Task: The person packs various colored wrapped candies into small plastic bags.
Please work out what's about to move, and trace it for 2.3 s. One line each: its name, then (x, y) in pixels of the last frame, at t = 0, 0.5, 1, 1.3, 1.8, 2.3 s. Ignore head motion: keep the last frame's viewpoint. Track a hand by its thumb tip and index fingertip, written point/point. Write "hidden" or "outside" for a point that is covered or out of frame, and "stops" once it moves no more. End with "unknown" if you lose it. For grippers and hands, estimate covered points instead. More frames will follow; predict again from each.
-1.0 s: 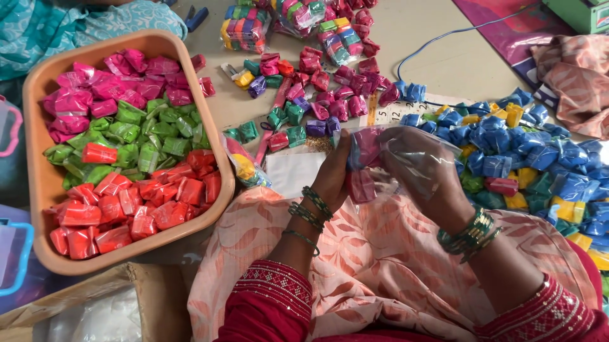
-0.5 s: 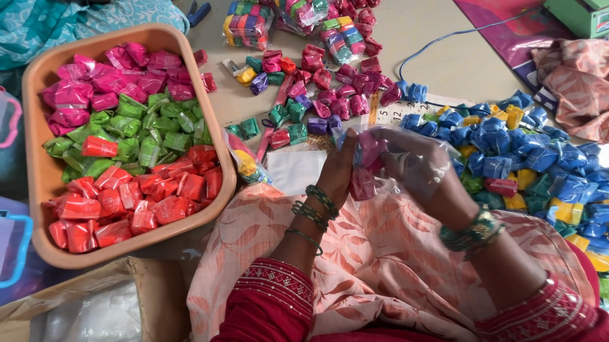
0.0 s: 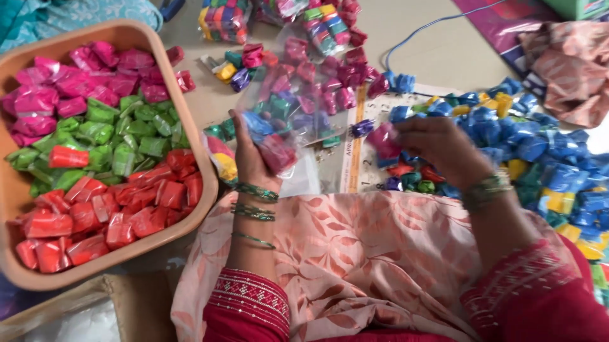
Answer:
clear plastic bag with candies: (282, 119) (290, 127) (303, 140) (302, 152) (309, 156) (313, 159)
pink wrapped candy: (383, 141) (349, 172) (357, 177) (358, 169) (372, 159) (402, 169)
left hand: (233, 113)/(267, 117) (239, 111)/(271, 115) (250, 115)/(275, 118) (255, 121)/(280, 127) (266, 127)/(297, 133) (269, 127)/(307, 131)
right hand: (402, 137)/(393, 132) (357, 171)/(357, 172) (357, 175)/(362, 169) (368, 165)/(367, 164) (392, 158)/(390, 148) (421, 168)/(423, 157)

